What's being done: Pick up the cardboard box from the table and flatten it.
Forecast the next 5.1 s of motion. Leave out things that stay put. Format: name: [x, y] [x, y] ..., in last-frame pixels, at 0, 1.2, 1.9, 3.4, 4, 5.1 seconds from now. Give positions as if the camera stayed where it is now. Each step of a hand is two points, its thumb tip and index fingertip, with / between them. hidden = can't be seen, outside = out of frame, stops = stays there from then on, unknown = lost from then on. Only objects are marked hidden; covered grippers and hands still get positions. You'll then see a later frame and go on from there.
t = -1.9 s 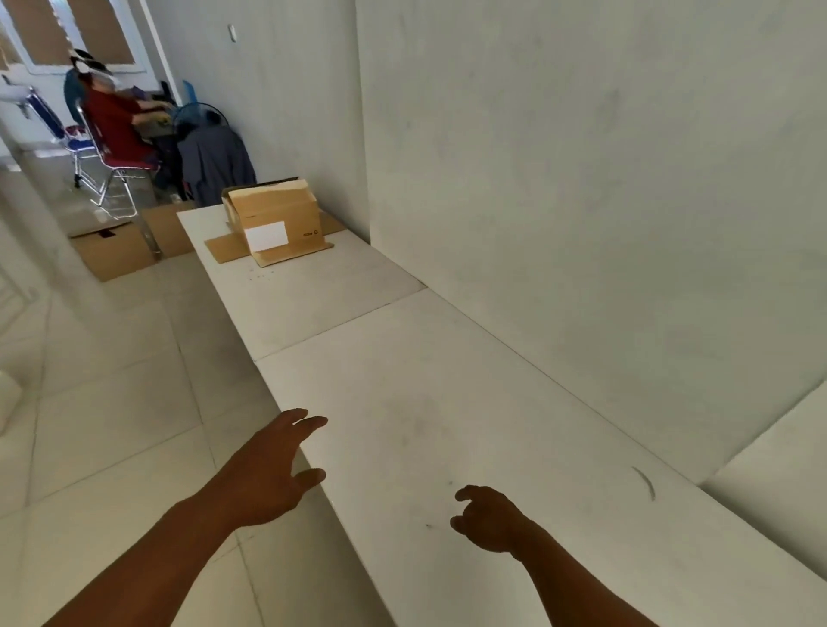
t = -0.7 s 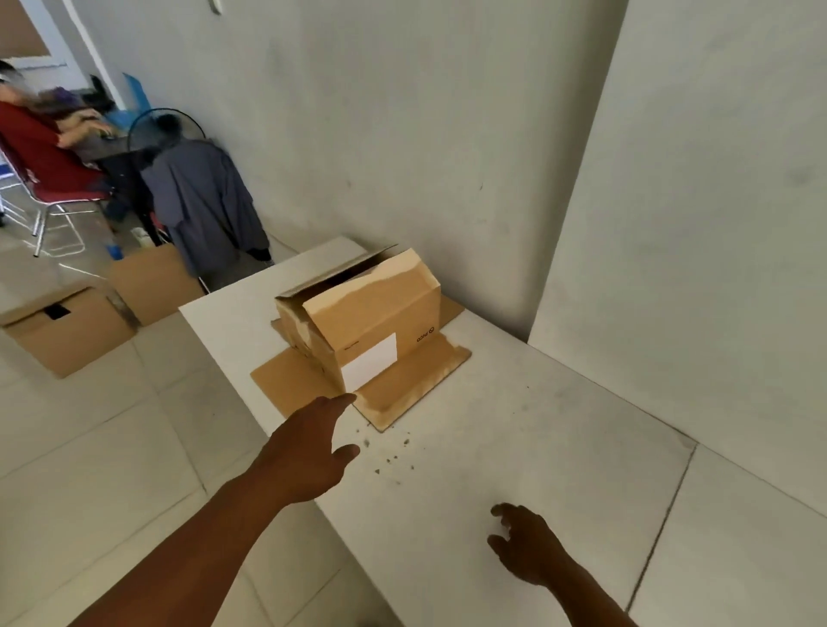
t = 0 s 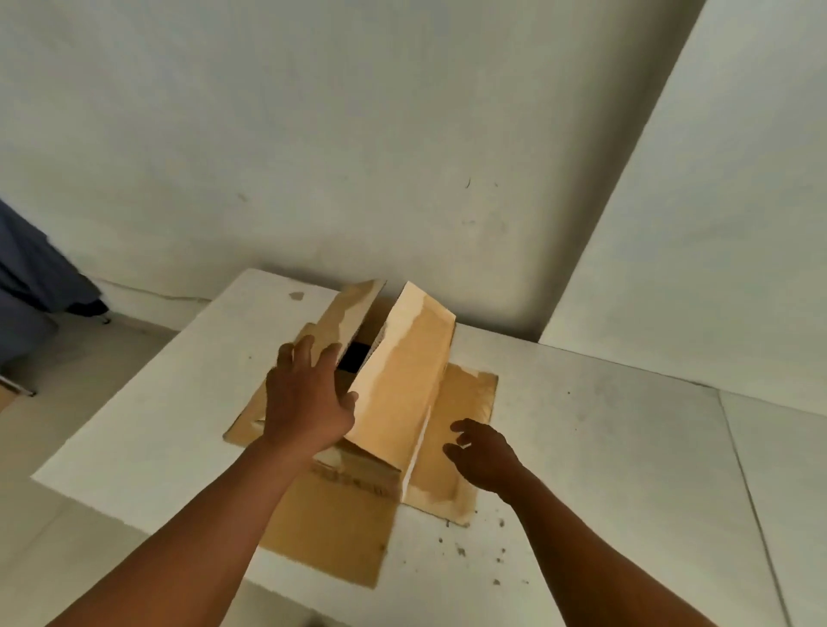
brown cardboard box with white label: [366, 407] [375, 397] [376, 398] [379, 389] [383, 342] [416, 363]
left hand: [355, 392]/[334, 345] [281, 388]/[320, 346] [289, 392]/[264, 369] [312, 403]/[300, 373] [264, 355]/[250, 258] [285, 246]/[281, 246]
right hand: [443, 444]/[451, 425] [435, 384]/[451, 344] [419, 349]/[419, 316] [468, 274]/[460, 281] [443, 152]/[469, 139] [673, 256]/[633, 288]

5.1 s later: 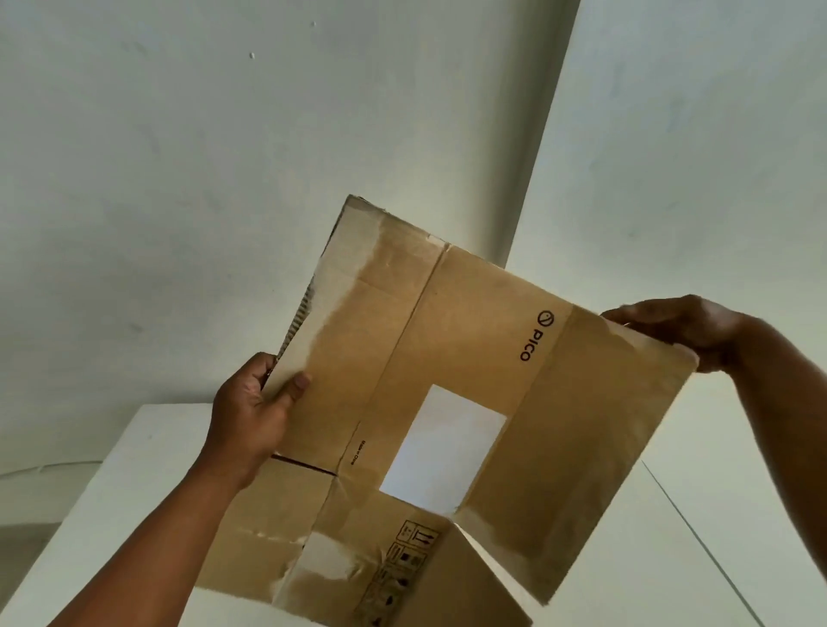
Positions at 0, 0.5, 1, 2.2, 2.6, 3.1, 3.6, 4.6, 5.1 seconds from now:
brown cardboard box with white label: [420, 446] [489, 471] [457, 517] [460, 542] [460, 554] [467, 564] [584, 567] outside outside
left hand: [307, 373]/[300, 373] [386, 421]/[379, 431] [366, 498]/[360, 483] [425, 570]/[385, 529] [442, 612]/[385, 519] [410, 583]/[379, 518] [504, 564]/[486, 502] outside outside
right hand: [616, 323]/[583, 343] [592, 387]/[554, 398] [529, 471]/[524, 471] [515, 521]/[526, 493] [500, 596]/[525, 509] [516, 582]/[539, 515] [659, 560]/[674, 528] outside outside

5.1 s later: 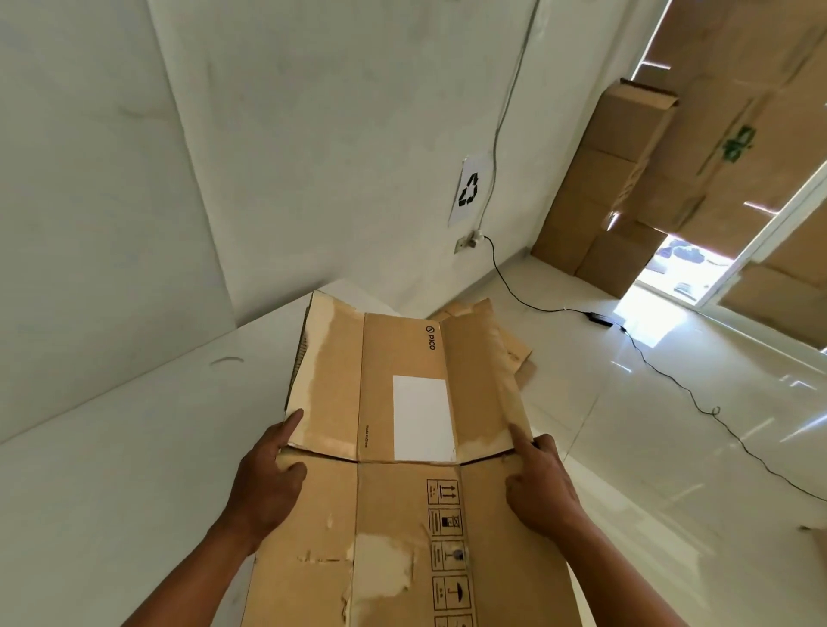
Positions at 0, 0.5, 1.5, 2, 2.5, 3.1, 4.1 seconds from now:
brown cardboard box with white label: [408, 465] [517, 343] [535, 276] [502, 321] [481, 338] stops
left hand: [296, 470]/[301, 412] [451, 350]/[437, 316] [509, 289]/[497, 278] [490, 340]/[478, 329] [464, 362]/[459, 347] [481, 348]/[454, 343] [508, 367]/[484, 347]
right hand: [510, 472]/[515, 420] [582, 330]/[569, 304] [562, 263]/[547, 258] [525, 307]/[513, 304] [502, 323]/[492, 318] [488, 337]/[477, 324] [516, 357]/[492, 341]

